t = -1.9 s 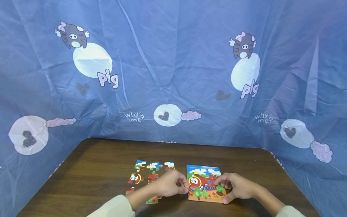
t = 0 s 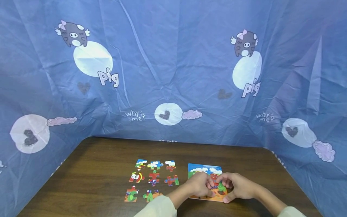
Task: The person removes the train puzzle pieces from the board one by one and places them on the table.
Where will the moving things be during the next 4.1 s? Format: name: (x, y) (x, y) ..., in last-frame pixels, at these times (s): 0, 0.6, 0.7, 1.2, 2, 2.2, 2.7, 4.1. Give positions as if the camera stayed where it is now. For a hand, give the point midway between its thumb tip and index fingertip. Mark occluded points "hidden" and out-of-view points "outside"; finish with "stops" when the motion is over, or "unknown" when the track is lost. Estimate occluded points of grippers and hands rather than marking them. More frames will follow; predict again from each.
corner puzzle piece with green tree and orange ground: (220, 192) (220, 191) (220, 191) (215, 188) (194, 186) (187, 188) (174, 197) (172, 198)
left hand: (210, 188) (211, 185) (211, 184) (207, 181) (187, 179) (181, 180) (170, 186) (165, 186)
right hand: (217, 188) (216, 187) (216, 186) (216, 187) (216, 186) (216, 186) (216, 187) (214, 180)

